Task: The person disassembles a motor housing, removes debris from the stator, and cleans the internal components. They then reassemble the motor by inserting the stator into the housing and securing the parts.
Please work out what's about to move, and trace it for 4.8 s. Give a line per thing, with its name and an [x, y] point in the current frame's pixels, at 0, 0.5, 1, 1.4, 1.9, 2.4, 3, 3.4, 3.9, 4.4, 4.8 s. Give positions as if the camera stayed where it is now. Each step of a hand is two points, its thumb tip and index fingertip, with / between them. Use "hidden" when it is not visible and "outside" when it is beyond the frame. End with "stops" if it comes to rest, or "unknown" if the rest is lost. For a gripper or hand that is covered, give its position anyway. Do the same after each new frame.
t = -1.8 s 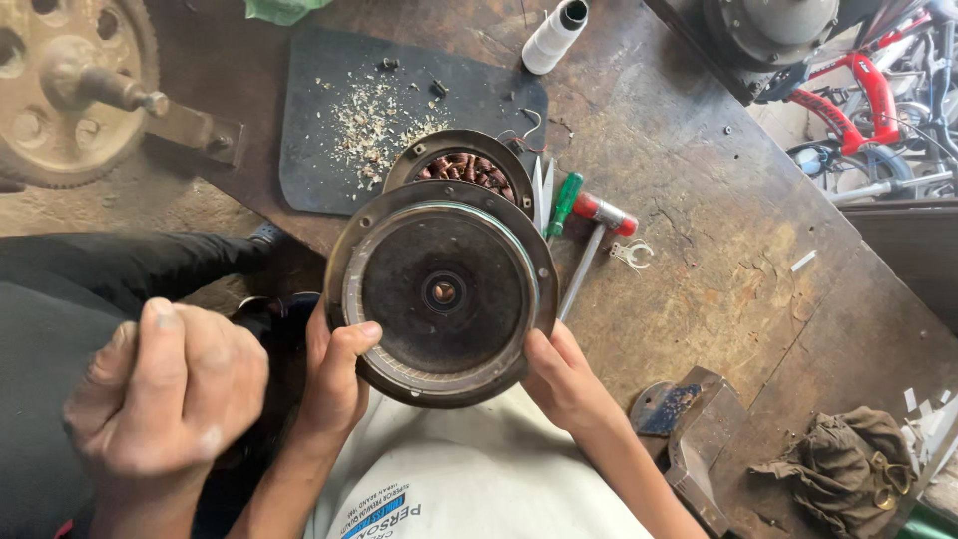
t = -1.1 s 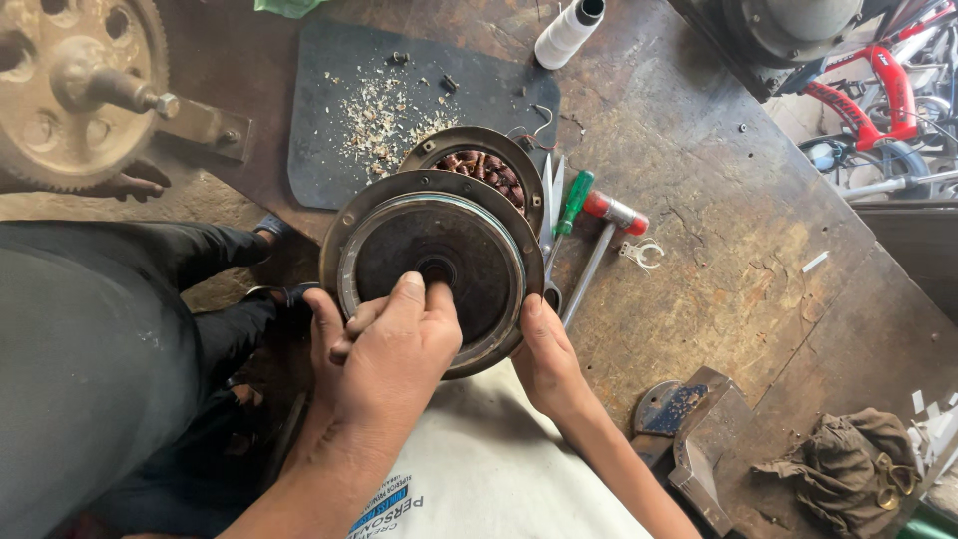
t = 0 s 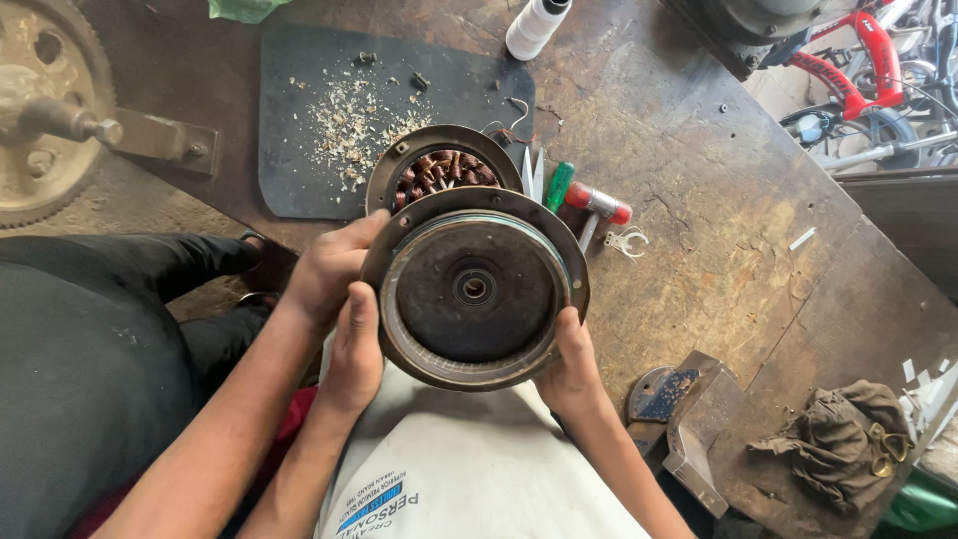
round metal motor housing cover: [474, 287] [662, 295] [718, 264] [703, 260] [713, 281] [679, 294] [680, 293] [659, 290] [599, 298] [587, 282] [584, 253]
small dark screw: [364, 58] [364, 58] [364, 58] [364, 58] [364, 58] [364, 58] [364, 58] [364, 58] [364, 58] [394, 67] hidden
small dark screw: [501, 138] [501, 138] [501, 138] [501, 138] [501, 138] [501, 138] [501, 138] [501, 138] [501, 138] [501, 138] [523, 143]
left hand: [351, 236]/[417, 239] [483, 356]/[483, 324] [501, 371]/[497, 343] [495, 369]/[490, 343] [497, 371]/[483, 358] [457, 387]/[441, 365] [462, 387]/[436, 379] [455, 379]/[438, 370] [435, 197]/[424, 175] [396, 60]/[404, 36] [411, 62]/[418, 46]
right hand: [572, 313]/[527, 278] [746, 340]/[704, 284] [797, 302]/[763, 264] [783, 296]/[745, 260] [783, 315]/[747, 267] [734, 306]/[703, 256] [711, 319]/[678, 267] [696, 334]/[683, 295] [631, 338]/[622, 319] [636, 320]/[654, 316] [519, 145]/[531, 125]

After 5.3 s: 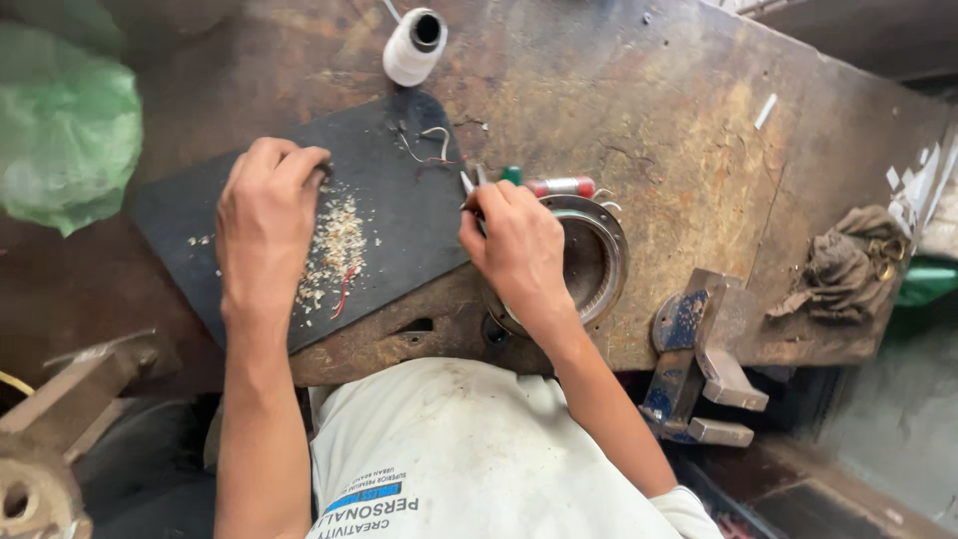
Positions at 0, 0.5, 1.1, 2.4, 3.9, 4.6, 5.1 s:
small dark screw: [473, 214] [601, 310] hidden hidden hidden hidden hidden
thin reddish-brown wire scrap: [431, 160] [431, 160] [431, 160] [431, 160] [431, 160] [374, 110] [247, 63]
left hand: [319, 175]/[321, 156] [320, 159]/[321, 148] [563, 282]/[569, 279] [474, 403]/[471, 404] [317, 316]/[297, 290] [286, 260]/[276, 250] [221, 233]/[186, 202]
right hand: [465, 212]/[476, 206] [609, 302]/[616, 273] [606, 308]/[610, 284] [524, 284]/[501, 262] [469, 159]/[465, 133] [394, 121]/[395, 108] [427, 87]/[429, 72]

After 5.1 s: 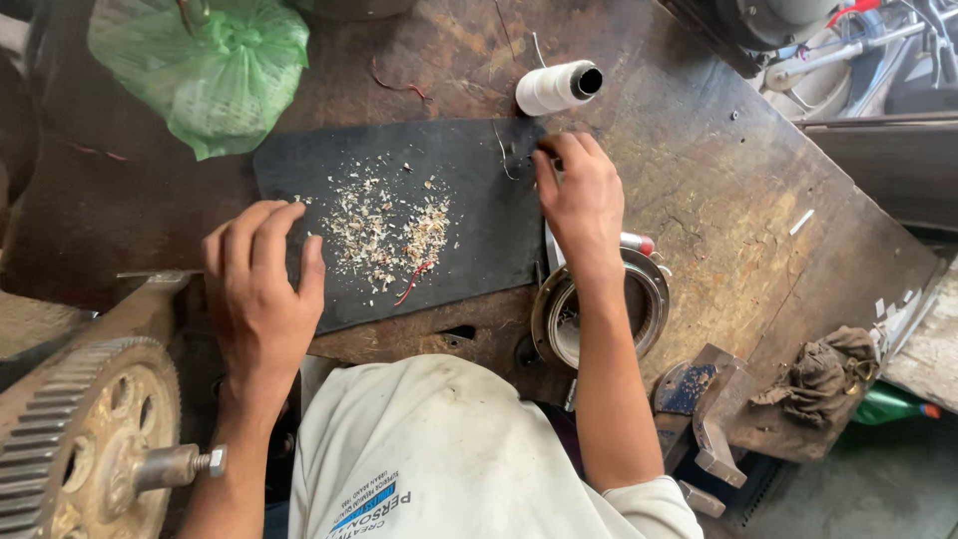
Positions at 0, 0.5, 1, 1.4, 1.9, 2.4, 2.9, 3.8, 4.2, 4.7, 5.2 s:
black rubber mat: [401, 220] [401, 220] [401, 220] [401, 220] [406, 226] [358, 259] [351, 258] [568, 327] [770, 355] outside outside
curved white string scrap: hidden [540, 154] [598, 95] stops
left hand: [319, 240]/[300, 206] [498, 156]/[503, 156] [376, 216]/[355, 157] [319, 303]/[252, 257] [296, 274]/[271, 239] [244, 316]/[219, 286] [231, 321]/[211, 288] [424, 340]/[424, 285] [819, 283]/[853, 247] outside outside
right hand: [537, 152]/[543, 139] [551, 161]/[560, 150] [581, 197]/[588, 187] [563, 226]/[578, 222] [560, 227]/[575, 208] [553, 241]/[565, 201] [494, 217]/[508, 189] [710, 390]/[689, 329] [827, 439]/[792, 395] outside outside

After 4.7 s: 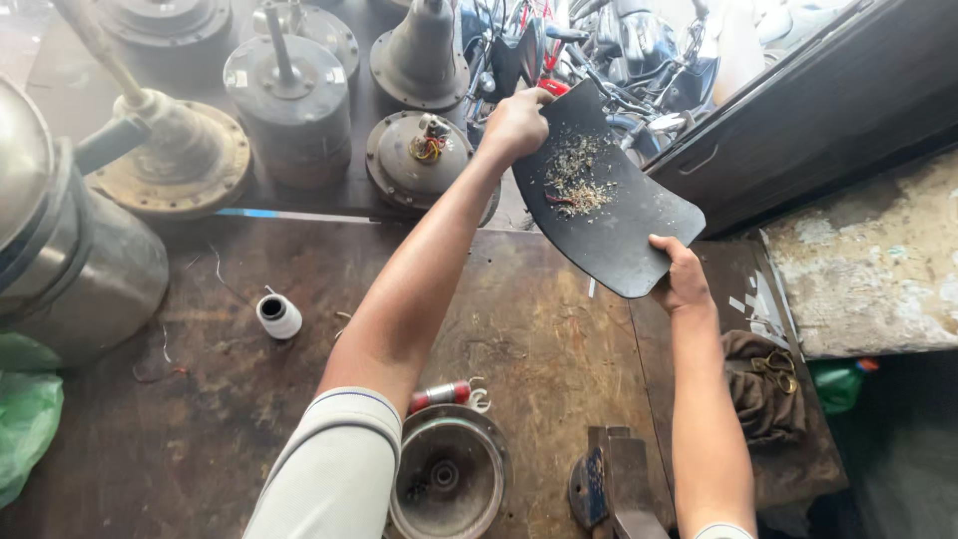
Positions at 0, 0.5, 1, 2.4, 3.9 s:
black rubber mat: [599, 195] [581, 162] [507, 97] hidden outside
left hand: [536, 118]/[550, 98] [533, 96]/[538, 77] [547, 217]/[556, 195] outside outside
right hand: [656, 238]/[643, 227] [633, 192]/[624, 185] [494, 123]/[495, 121] unknown

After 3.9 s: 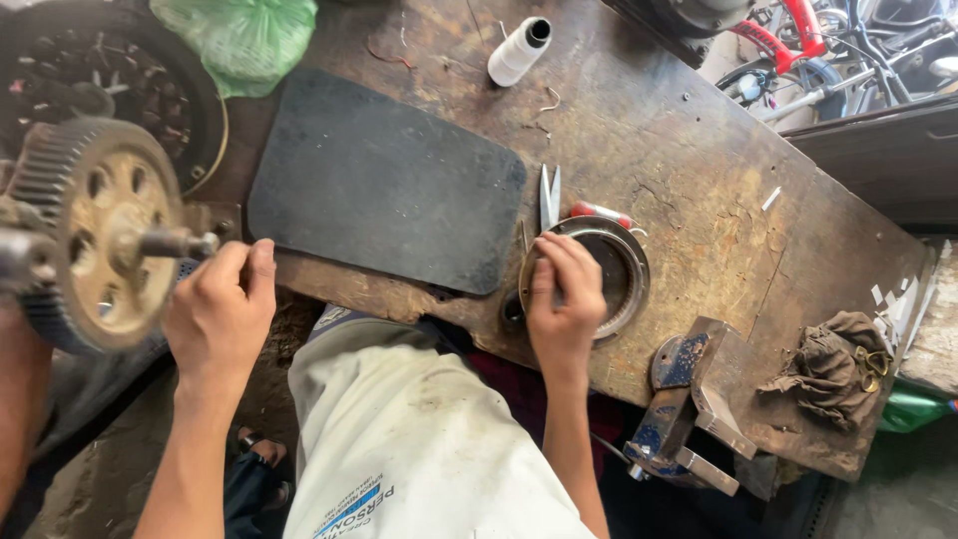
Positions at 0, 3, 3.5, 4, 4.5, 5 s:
round metal motor housing cover: [596, 277] [596, 277] [596, 277] [442, 190] [436, 194] [423, 168]
left hand: [266, 250]/[253, 267] [380, 222]/[378, 212] [319, 229]/[322, 213] [390, 137]/[369, 83] [393, 105]/[393, 54] [344, 141]/[335, 108]
right hand: [545, 262]/[545, 243] [540, 204]/[521, 201] [511, 282]/[499, 274] [472, 142]/[484, 103] [464, 149]/[482, 104] [408, 162]/[412, 123]

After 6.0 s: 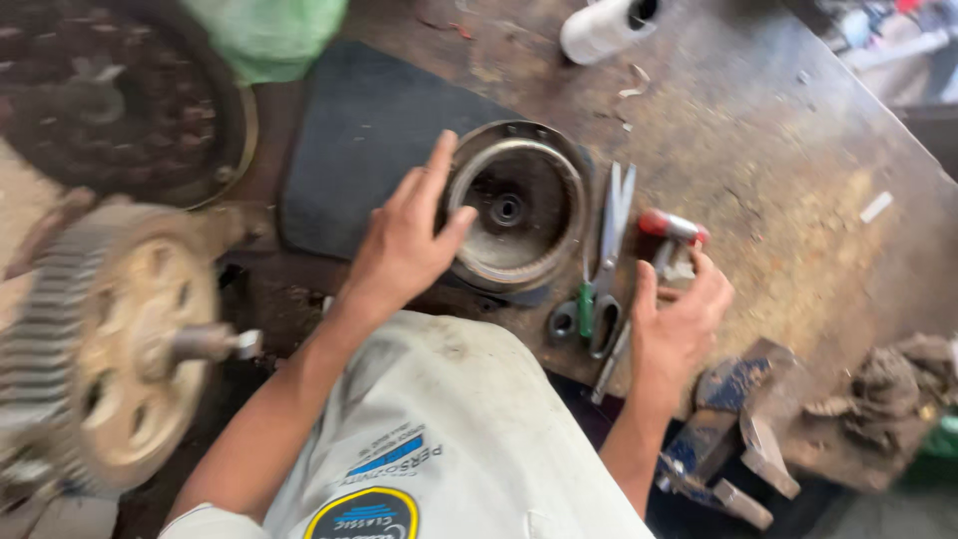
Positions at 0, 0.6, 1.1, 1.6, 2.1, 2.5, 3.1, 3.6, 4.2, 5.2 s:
copper-wound stator with shaft and end plate: [112, 97] [112, 97] outside outside outside [428, 155] [397, 284] [403, 283] [461, 288] [542, 357]
red-headed mallet with metal handle: [663, 249] [663, 249] [663, 249] [663, 249] [663, 249] [663, 249] [663, 249] [663, 249] [663, 249] [650, 279]
left hand: [466, 209]/[440, 124] [249, 289]/[240, 279] [252, 206]/[252, 191] [280, 238]/[277, 229] [285, 253]/[268, 251] [301, 276]/[310, 242] [372, 206]/[412, 180] [386, 197]/[421, 169] [459, 343]/[516, 251] [645, 391]/[670, 354]
right hand: [645, 267]/[689, 253] [296, 178]/[279, 149] [53, 57]/outside outside outside [384, 162]/[398, 158] [354, 335]/[377, 314] [399, 342]/[393, 346] [459, 378]/[441, 351] [622, 355]/[647, 346]

